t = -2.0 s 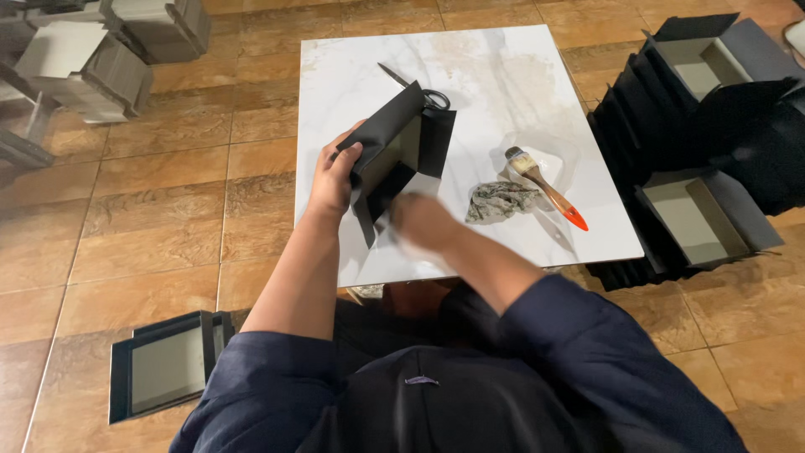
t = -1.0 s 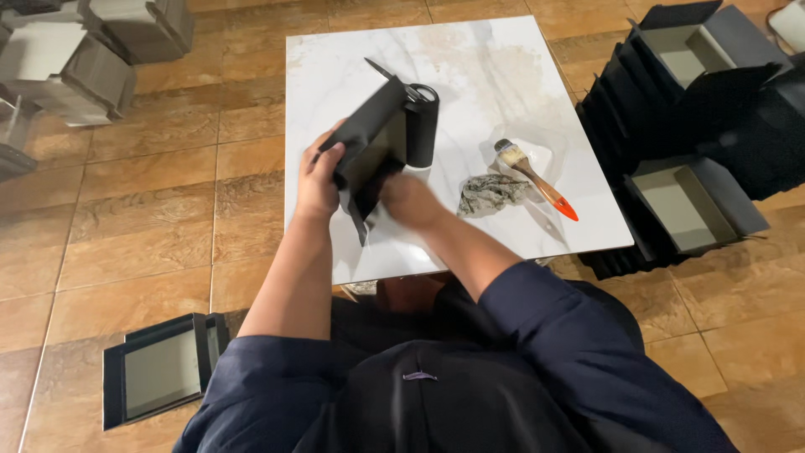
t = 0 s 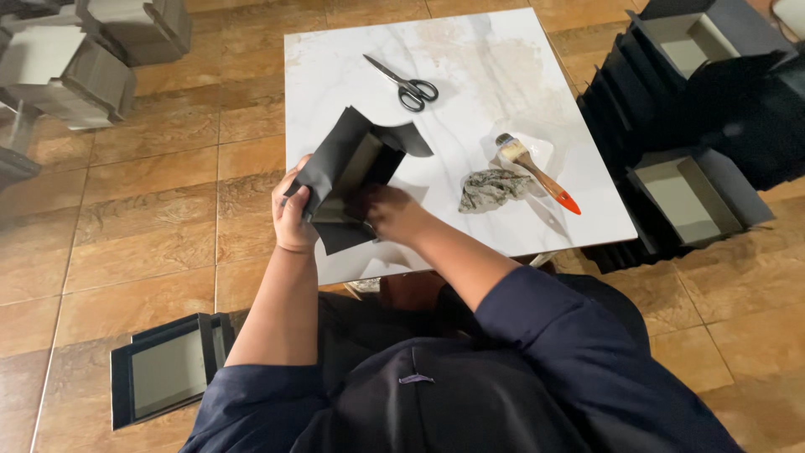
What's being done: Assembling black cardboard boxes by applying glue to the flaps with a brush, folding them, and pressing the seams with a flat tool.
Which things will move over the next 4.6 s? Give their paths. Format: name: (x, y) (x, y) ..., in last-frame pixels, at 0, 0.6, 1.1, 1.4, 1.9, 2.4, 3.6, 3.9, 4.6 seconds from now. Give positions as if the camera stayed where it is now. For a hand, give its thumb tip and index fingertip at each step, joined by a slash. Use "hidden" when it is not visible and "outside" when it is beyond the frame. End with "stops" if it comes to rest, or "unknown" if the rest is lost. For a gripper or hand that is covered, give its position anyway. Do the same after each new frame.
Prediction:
black cardboard box with flaps: (352, 176) (351, 178) (351, 181) (352, 180) (352, 179) (355, 173) (380, 148) stops
left hand: (306, 191)/(318, 178) (307, 195)/(319, 182) (307, 195)/(319, 180) (308, 195)/(320, 178) (311, 195)/(323, 180) (309, 187)/(322, 172) (349, 138)/(359, 116) stops
right hand: (359, 215)/(361, 219) (372, 208)/(369, 213) (359, 232)/(366, 232) (355, 232)/(362, 230) (359, 235)/(367, 224) (366, 216)/(375, 209) (391, 185)/(397, 184) (398, 178)/(402, 183) (401, 166)/(395, 177)

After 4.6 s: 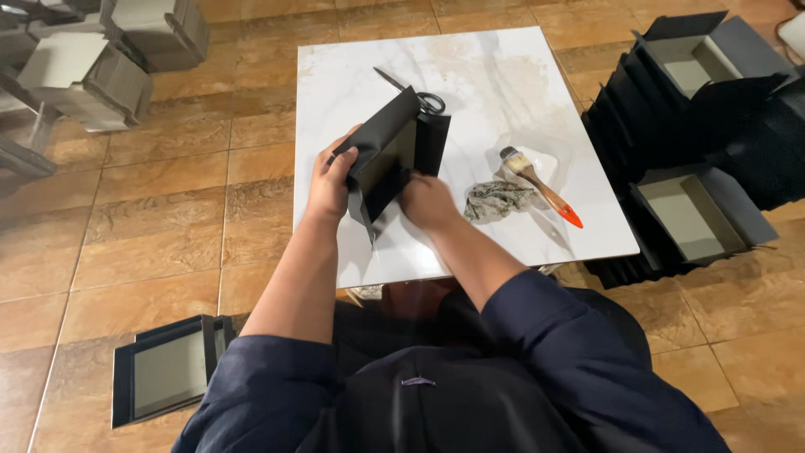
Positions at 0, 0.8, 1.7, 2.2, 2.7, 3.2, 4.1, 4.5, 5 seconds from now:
black cardboard box with flaps: (390, 159) (389, 154) (389, 156) (388, 156) (389, 156) (336, 178) (366, 183) (381, 179) (384, 177)
brush with orange-tipped wooden handle: (541, 186) (541, 186) (541, 186) (541, 186) (541, 186) (541, 186) (541, 186) (541, 186) (560, 154)
small flat gray scraper tool: hidden (384, 234) hidden hidden hidden hidden hidden hidden (450, 185)
left hand: (360, 149)/(371, 128) (359, 147)/(370, 129) (358, 148)/(369, 126) (356, 149)/(365, 127) (360, 147)/(368, 126) (272, 206)/(300, 188) (333, 215)/(296, 168) (354, 194)/(354, 154) (349, 204)/(353, 152)
right hand: (408, 176)/(402, 186) (383, 216)/(381, 212) (376, 237)/(382, 236) (393, 191)/(398, 182) (384, 213)/(390, 215) (411, 186)/(427, 178) (370, 140)/(346, 123) (448, 164)/(440, 147) (578, 184)/(578, 201)

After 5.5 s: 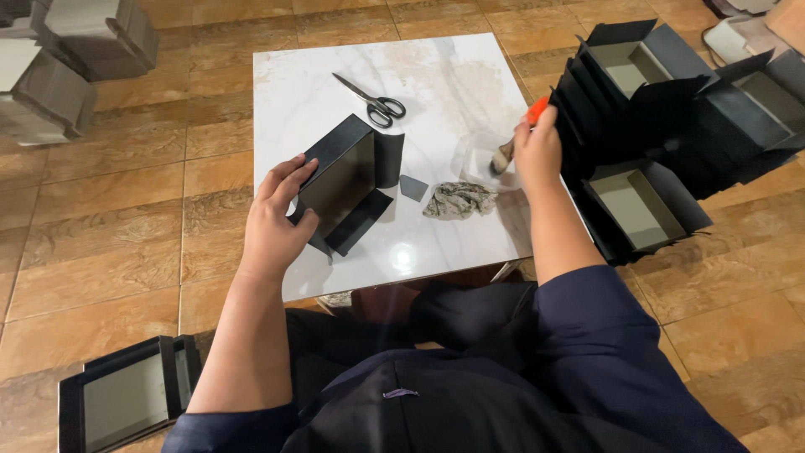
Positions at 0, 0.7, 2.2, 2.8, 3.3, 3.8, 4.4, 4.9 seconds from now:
brush with orange-tipped wooden handle: (518, 136) (468, 180) (358, 217) (377, 209) (375, 205) (361, 230) (363, 197) (371, 209)
right hand: (526, 122)/(545, 110) (494, 165)/(493, 175) (362, 210)/(363, 209) (377, 207)/(379, 205) (370, 204)/(376, 197) (357, 225)/(363, 225) (360, 200)/(371, 194) (367, 214)/(361, 213)

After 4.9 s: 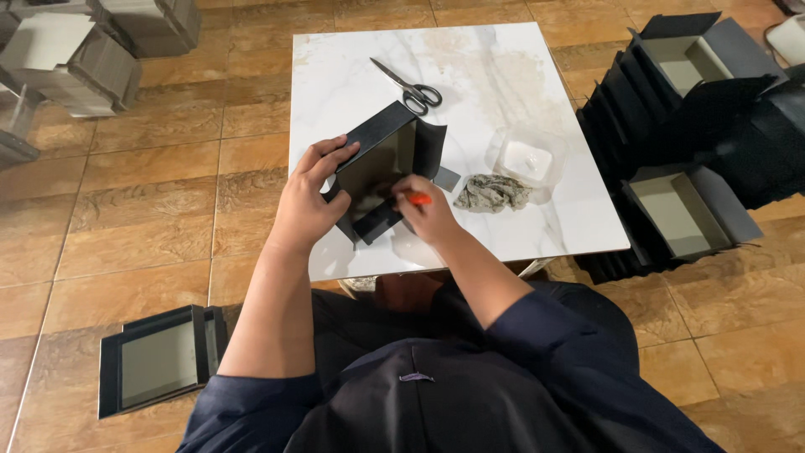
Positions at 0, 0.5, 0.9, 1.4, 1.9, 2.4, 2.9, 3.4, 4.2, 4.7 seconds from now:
black cardboard box with flaps: (381, 171) (381, 171) (382, 169) (382, 171) (381, 172) (344, 149) (375, 193) (377, 190) (353, 189) (355, 190)
brush with orange-tipped wooden handle: (402, 194) (394, 200) (384, 195) (399, 217) (384, 233) (542, 168) (528, 177) stops
stained gray rag: (492, 193) (492, 193) (492, 193) (492, 193) (492, 193) (492, 193) (492, 193) (489, 194) (485, 197) (449, 205)
left hand: (339, 195)/(359, 146) (341, 195)/(357, 147) (339, 195)/(358, 146) (340, 196)/(358, 147) (339, 197)/(357, 148) (295, 178)/(280, 139) (341, 225)/(315, 202) (446, 181)/(405, 183) (391, 207)/(379, 208) (396, 207)/(383, 208)
right hand: (398, 199)/(393, 197) (395, 201)/(392, 203) (377, 198)/(374, 196) (392, 221)/(392, 217) (380, 246)/(381, 235) (566, 169)/(555, 169) (549, 184)/(539, 194) (468, 214)/(470, 206) (448, 215)/(452, 208) (448, 213)/(450, 204)

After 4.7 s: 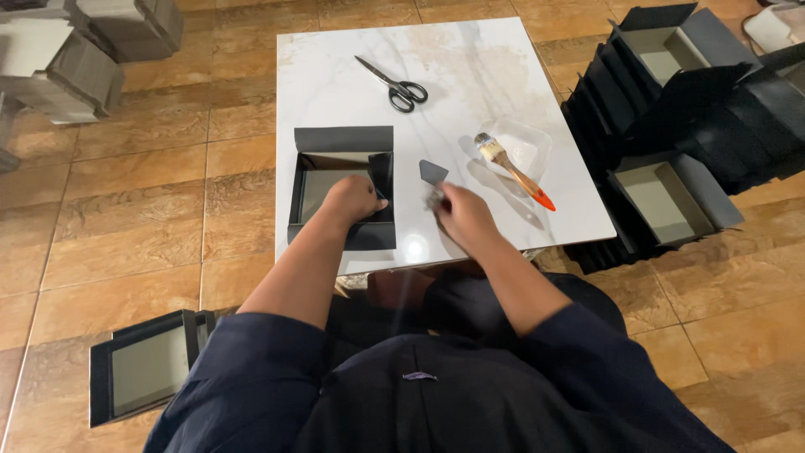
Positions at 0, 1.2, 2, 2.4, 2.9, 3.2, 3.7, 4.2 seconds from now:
stained gray rag: (435, 200) (399, 204) (400, 201) (399, 214) (404, 185) (398, 228) (404, 190) (401, 222)
right hand: (436, 209)/(437, 200) (395, 189)/(393, 192) (394, 175)/(389, 180) (395, 200)/(395, 205) (389, 157)/(389, 160) (392, 223)/(393, 224) (390, 163)/(389, 163) (396, 198)/(394, 202)

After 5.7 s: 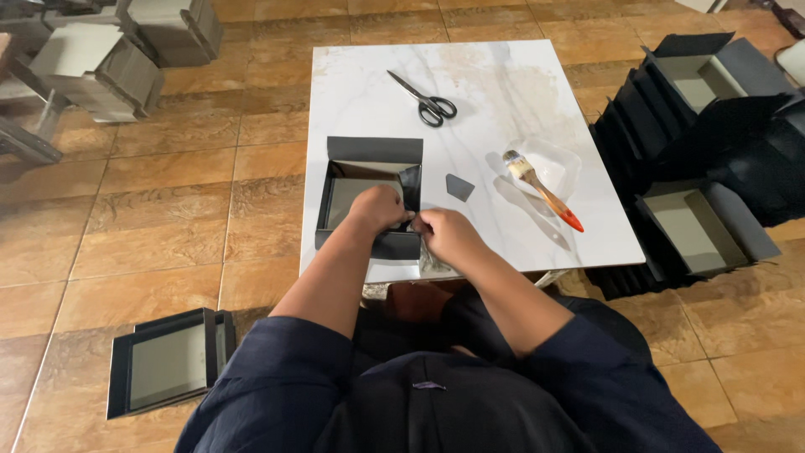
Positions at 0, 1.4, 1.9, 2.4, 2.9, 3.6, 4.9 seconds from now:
black cardboard box with flaps: (371, 198) (371, 197) (371, 197) (370, 197) (372, 197) (370, 197) (400, 164)
stained gray rag: (430, 255) (431, 233) (434, 199) (430, 224) (436, 204) (470, 247) (431, 218)
left hand: (409, 213)/(401, 214) (404, 208)/(396, 214) (410, 214)/(400, 215) (394, 228)/(394, 192) (397, 227)/(390, 203) (358, 205)/(334, 174) (373, 160)/(387, 141)
right hand: (424, 231)/(420, 232) (423, 216)/(419, 219) (418, 166)/(416, 168) (418, 202)/(420, 209) (419, 168)/(415, 170) (468, 209)/(460, 204) (385, 241)/(384, 240)

